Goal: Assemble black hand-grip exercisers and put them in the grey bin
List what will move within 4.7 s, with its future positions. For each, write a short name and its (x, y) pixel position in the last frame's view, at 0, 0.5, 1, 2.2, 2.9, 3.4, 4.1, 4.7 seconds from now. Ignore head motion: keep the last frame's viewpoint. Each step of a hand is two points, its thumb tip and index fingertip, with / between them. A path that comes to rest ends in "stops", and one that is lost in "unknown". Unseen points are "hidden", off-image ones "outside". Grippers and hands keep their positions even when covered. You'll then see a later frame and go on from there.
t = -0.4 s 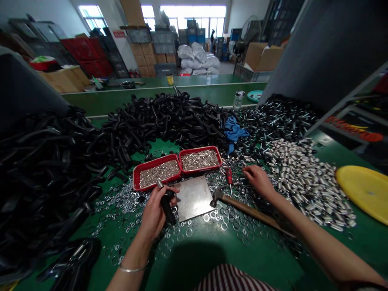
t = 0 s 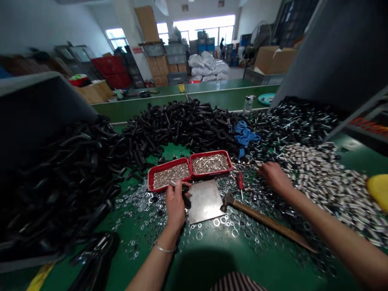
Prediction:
black grip handle with metal sleeve: (186, 198) (201, 198) (201, 203) (203, 206) (201, 203) (201, 205) (202, 209) (200, 200)
wooden-handled hammer: (264, 220) (264, 220) (264, 220) (264, 220) (264, 220) (264, 220) (264, 220) (254, 213)
left hand: (182, 181)/(185, 184) (197, 190)/(199, 189) (207, 199)/(208, 200) (201, 187)/(204, 191) (201, 195)/(201, 198) (197, 196)/(200, 195) (198, 196)/(201, 197) (199, 166)/(201, 168)
right hand: (258, 172)/(259, 174) (206, 194)/(204, 196) (208, 204)/(207, 208) (216, 199)/(215, 195) (205, 196)/(207, 216) (206, 204)/(210, 214) (205, 205)/(207, 220) (252, 216)/(246, 209)

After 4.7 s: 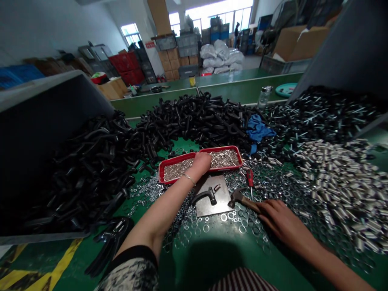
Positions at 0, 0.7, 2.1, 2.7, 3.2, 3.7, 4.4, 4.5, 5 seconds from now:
black grip handle with metal sleeve: (206, 195) (206, 195) (210, 195) (217, 202) (230, 206) (224, 209) (223, 213) stops
black hooked grip handle: hidden hidden hidden hidden hidden (149, 148) (210, 206) stops
wooden-handled hammer: (264, 212) (272, 216) (253, 197) (268, 204) stops
left hand: (208, 162)/(210, 164) (207, 171)/(209, 170) (218, 202)/(206, 177) (224, 212)/(207, 189) (148, 159)/(154, 154) (145, 152)/(144, 147) (212, 185)/(215, 193) (212, 186)/(216, 194) (213, 189)/(215, 195)
right hand: (261, 215)/(255, 207) (251, 202)/(253, 205) (245, 201)/(236, 185) (226, 194)/(222, 195) (234, 187)/(227, 187) (226, 186)/(221, 191) (221, 187)/(224, 193) (221, 188)/(224, 194) (217, 189)/(221, 195)

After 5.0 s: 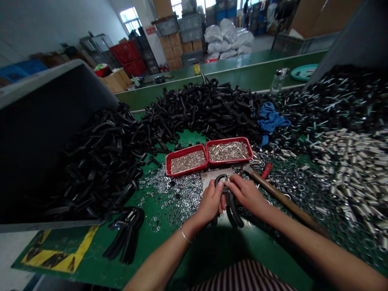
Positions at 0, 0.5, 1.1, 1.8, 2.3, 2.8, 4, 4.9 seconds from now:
black grip handle with metal sleeve: (233, 208) (232, 207) (221, 198) (220, 198) (220, 198) (220, 198) (224, 193) (225, 191)
black hooked grip handle: (217, 198) (218, 196) (212, 183) (211, 190) (214, 186) (216, 182) stops
wooden-handled hammer: (284, 200) (284, 200) hidden hidden hidden hidden (277, 186) (281, 184)
left hand: (224, 183)/(225, 188) (220, 188)/(219, 185) (225, 189)/(216, 179) (216, 151)/(216, 152) (216, 172)/(217, 171) (218, 182)/(217, 184) (223, 197)/(224, 186) (224, 193)/(214, 175)
right hand: (227, 182)/(231, 189) (227, 186)/(231, 193) (223, 169)/(223, 168) (223, 150)/(222, 152) (231, 161)/(228, 164) (227, 171)/(228, 175) (254, 178)/(255, 175) (265, 174)/(260, 169)

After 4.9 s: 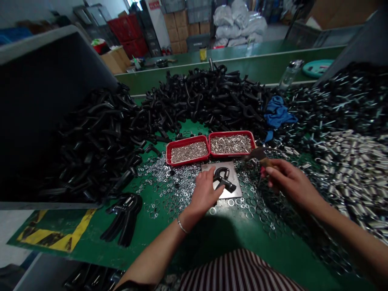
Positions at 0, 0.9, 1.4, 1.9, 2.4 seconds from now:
black grip handle with metal sleeve: (225, 184) (214, 184) stops
black hooked grip handle: (217, 175) (226, 186) stops
wooden-handled hammer: (285, 179) (326, 187) stops
red-handled screwdriver: hidden (271, 154) (231, 164) (221, 153) hidden
left hand: (224, 185)/(215, 168) (218, 186)/(213, 176) (218, 186)/(212, 176) (219, 186)/(212, 177) (180, 153)/(182, 154)
right hand: (268, 169)/(262, 164) (259, 157)/(261, 157) (226, 164)/(228, 164) (220, 154)/(215, 158) (234, 153)/(236, 155)

